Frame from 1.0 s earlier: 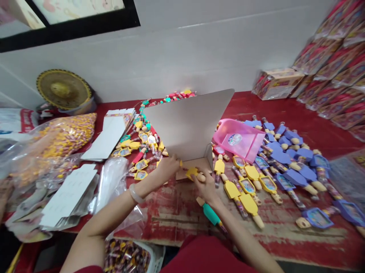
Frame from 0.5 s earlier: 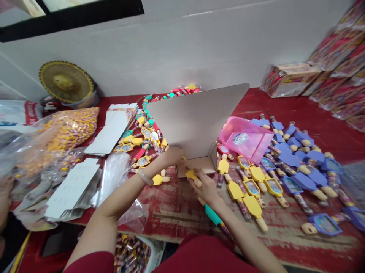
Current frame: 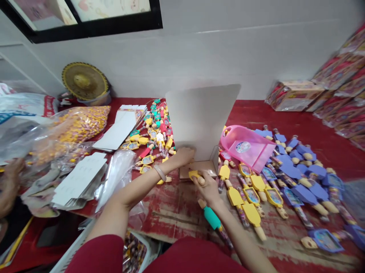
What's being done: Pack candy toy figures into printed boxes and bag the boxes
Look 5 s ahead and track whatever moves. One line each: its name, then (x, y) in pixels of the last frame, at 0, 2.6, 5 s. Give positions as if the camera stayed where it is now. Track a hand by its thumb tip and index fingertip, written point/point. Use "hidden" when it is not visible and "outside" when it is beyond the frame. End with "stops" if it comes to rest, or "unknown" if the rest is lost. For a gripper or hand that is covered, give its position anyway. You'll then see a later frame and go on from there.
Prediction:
printed cardboard box with lid: (198, 138) (204, 143) (218, 141)
yellow candy toy: (194, 175) (185, 172) (198, 167)
left hand: (191, 157)/(191, 154) (187, 150)/(184, 150) unknown
right hand: (194, 176)/(196, 174) (193, 171)/(189, 169) (211, 184)/(211, 181)

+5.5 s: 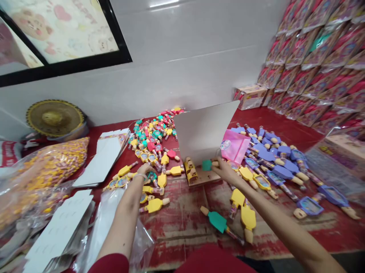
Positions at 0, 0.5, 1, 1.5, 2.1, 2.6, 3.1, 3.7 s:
green candy toy: (208, 165) (202, 164) (198, 164) stops
green candy toy: hidden (198, 192) (207, 193) (204, 190) (200, 186) (204, 167) (196, 168) (196, 168)
green candy toy: hidden hidden (197, 208) (197, 195) (191, 201) (187, 205) (191, 200) (205, 177)
right hand: (213, 167)/(211, 163) (195, 161)/(199, 161) (195, 159)/(200, 163) (195, 160)/(201, 166) (201, 190)/(200, 183) (209, 173)/(207, 171) (206, 189)/(203, 177) (221, 183)/(209, 178)

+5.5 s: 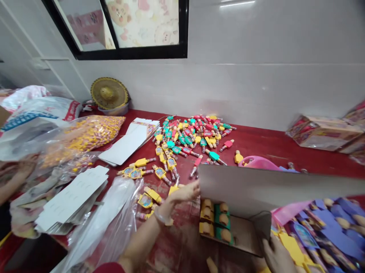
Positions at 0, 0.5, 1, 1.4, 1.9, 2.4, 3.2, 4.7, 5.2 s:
printed cardboard box with lid: (240, 209) (217, 204) (193, 198) (172, 193) (183, 199) (182, 183) (185, 181) (183, 180) (190, 187)
red candy toy: hidden hidden (193, 157) (219, 204) (220, 200) (212, 197) (195, 190) (198, 203) (195, 198)
right hand: (261, 234)/(258, 233) (196, 167)/(195, 163) (202, 167)/(196, 162) (221, 213)/(217, 207) (217, 208)/(222, 196) unknown

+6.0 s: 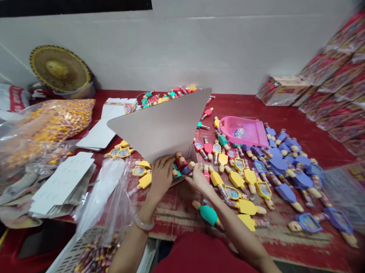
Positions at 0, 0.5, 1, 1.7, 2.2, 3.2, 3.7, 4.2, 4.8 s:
red candy toy: (206, 174) (209, 176) (191, 162) (202, 170) (194, 158) (189, 152) stops
red candy toy: hidden hidden hidden (210, 149) (210, 149) (210, 149) (211, 158) (194, 166) (191, 157)
left hand: (171, 165)/(175, 160) (186, 168)/(187, 167) (186, 167)/(185, 166) (186, 167)/(186, 167) (185, 167)/(186, 167) (174, 168)/(176, 165) (160, 164)/(147, 158) (159, 164)/(148, 159) (158, 163)/(151, 161)
right hand: (185, 176)/(191, 169) (208, 170)/(212, 171) (190, 169)/(184, 161) (199, 169)/(203, 157) (193, 162)/(191, 156) (200, 148)/(202, 148) (215, 158)/(213, 156) (197, 171)/(200, 171) (194, 145)/(195, 147)

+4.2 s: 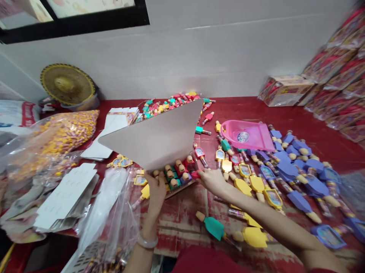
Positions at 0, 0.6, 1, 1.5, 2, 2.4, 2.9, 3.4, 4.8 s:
printed cardboard box with lid: (163, 152) (163, 152) (166, 149) (167, 151) (172, 164) (183, 188) (178, 172) (177, 172) (196, 211)
clear plastic bag: (111, 211) (111, 211) (111, 211) (111, 211) (111, 211) (111, 211) (111, 211) (111, 211) (110, 222)
red candy toy: (196, 175) (193, 165) (193, 165) (193, 165) (193, 165) hidden hidden hidden hidden
red candy toy: (199, 152) (199, 152) (207, 148) (199, 173) (196, 171) hidden hidden hidden hidden
left hand: (161, 173)/(149, 168) (159, 172)/(152, 170) (159, 172)/(152, 170) (160, 172)/(152, 167) (119, 182)/(145, 170) (169, 215)/(166, 207) (163, 191)/(164, 187) (162, 192)/(163, 186) (130, 199)/(135, 200)
right hand: (199, 179)/(203, 179) (195, 152)/(197, 153) (202, 151)/(208, 145) (196, 172)/(200, 169) (219, 166)/(208, 164) (211, 202)/(207, 195) (201, 178)/(202, 179) (202, 147)/(199, 133) (163, 193)/(160, 178)

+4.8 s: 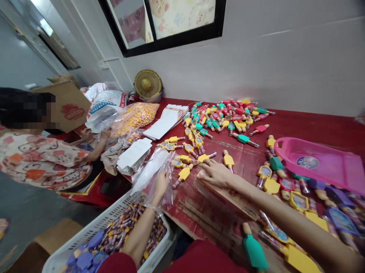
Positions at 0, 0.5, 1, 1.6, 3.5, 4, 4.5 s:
printed cardboard box with lid: (228, 196) (228, 196) (228, 196) (228, 196) (228, 196) (228, 184) (246, 203)
clear plastic bag: (159, 178) (164, 182) (164, 182) (181, 169) (227, 215) (222, 198) (252, 191)
left hand: (169, 173)/(171, 175) (175, 178)/(172, 175) (177, 159)/(175, 165) (171, 142)/(171, 149) (210, 160)/(203, 163) unknown
right hand: (199, 176)/(197, 164) (199, 166)/(187, 156) (191, 164)/(178, 156) (203, 155)/(200, 151) (263, 191)/(262, 196) (250, 191)/(239, 190) (290, 180)/(279, 182)

